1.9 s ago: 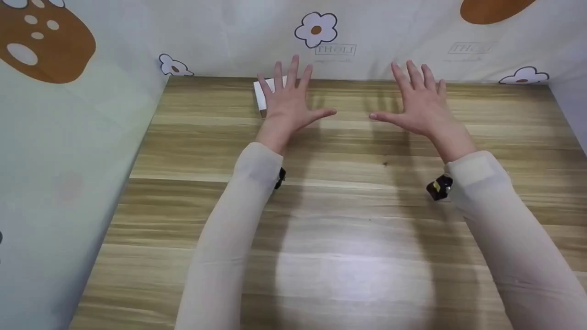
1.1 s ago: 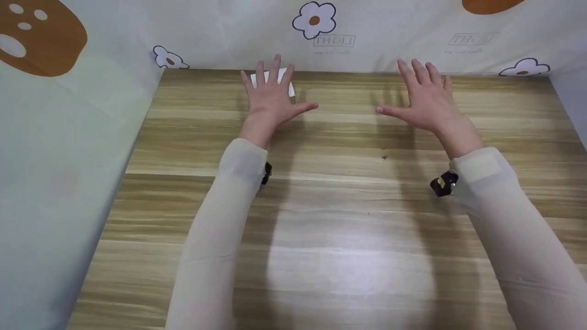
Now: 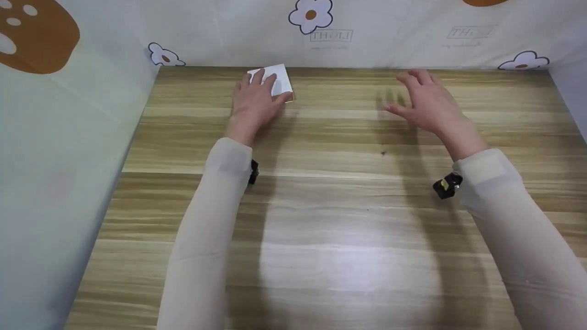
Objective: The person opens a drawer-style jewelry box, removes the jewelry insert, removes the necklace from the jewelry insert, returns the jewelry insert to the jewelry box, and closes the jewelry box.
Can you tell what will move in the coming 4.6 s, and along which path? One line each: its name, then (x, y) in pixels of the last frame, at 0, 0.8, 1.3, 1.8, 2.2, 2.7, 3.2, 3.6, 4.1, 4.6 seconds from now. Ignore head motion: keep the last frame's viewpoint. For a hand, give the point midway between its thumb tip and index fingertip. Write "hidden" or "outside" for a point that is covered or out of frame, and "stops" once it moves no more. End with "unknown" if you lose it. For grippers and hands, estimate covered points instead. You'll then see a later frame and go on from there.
white jewelry box sleeve: (270, 83) (271, 84) (275, 90) (280, 94) (279, 95) (284, 105) (288, 107) (290, 110) stops
tan jewelry box drawer: hidden (283, 98) (287, 104) (289, 108) (288, 110) (300, 116) (304, 114) stops
left hand: (279, 87) (269, 95) (275, 104) (274, 99) (266, 97) (282, 105) (285, 113) (291, 113) stops
right hand: (388, 91) (388, 103) (386, 104) (384, 108) (381, 108) (375, 112) (372, 113) (365, 115) (344, 115) (322, 114)

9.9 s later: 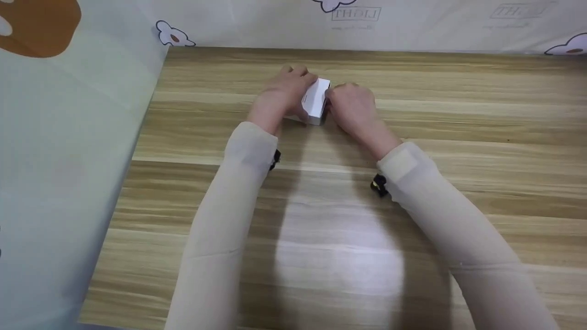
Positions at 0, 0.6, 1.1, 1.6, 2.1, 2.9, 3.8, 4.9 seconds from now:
right hand: (329, 104) (330, 105) (331, 105) (333, 106) (333, 106) (335, 109) (338, 110) (343, 113)

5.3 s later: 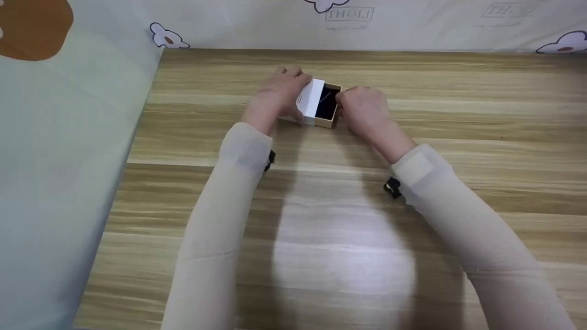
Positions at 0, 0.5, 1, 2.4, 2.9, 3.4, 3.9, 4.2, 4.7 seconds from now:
right hand: (339, 113) (341, 113) (344, 114) (352, 115) (353, 115) (356, 114) stops

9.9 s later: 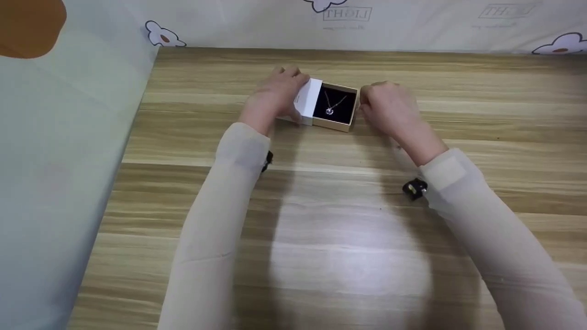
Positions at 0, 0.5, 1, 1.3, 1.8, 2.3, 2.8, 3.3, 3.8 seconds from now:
right hand: (363, 109) (362, 107) (362, 106) (360, 105) (353, 103) (346, 101) (338, 100) (335, 106) (335, 107)

